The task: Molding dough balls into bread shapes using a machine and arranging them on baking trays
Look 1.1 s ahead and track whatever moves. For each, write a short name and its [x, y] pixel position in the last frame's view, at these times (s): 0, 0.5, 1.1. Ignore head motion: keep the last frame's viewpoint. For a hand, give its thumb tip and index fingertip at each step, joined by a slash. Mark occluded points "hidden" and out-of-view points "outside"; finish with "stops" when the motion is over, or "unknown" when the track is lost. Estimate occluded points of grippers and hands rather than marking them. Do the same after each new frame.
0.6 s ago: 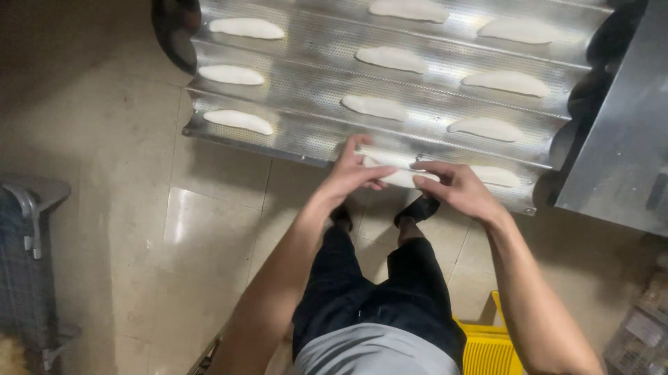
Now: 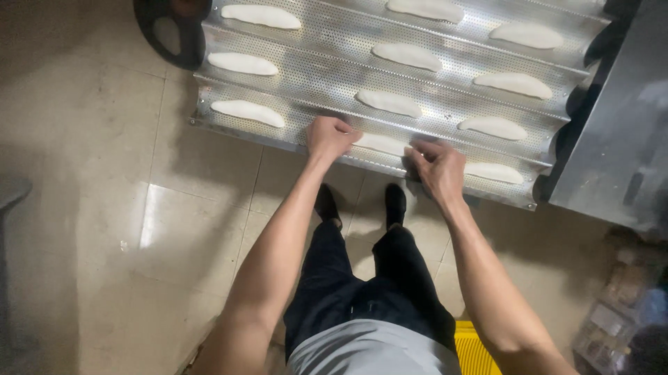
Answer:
left hand: [361, 139]/[352, 133] [324, 179]/[323, 172] [235, 289]/[238, 276]
right hand: [407, 154]/[412, 146] [367, 142]/[363, 132] [206, 211]/[209, 212]

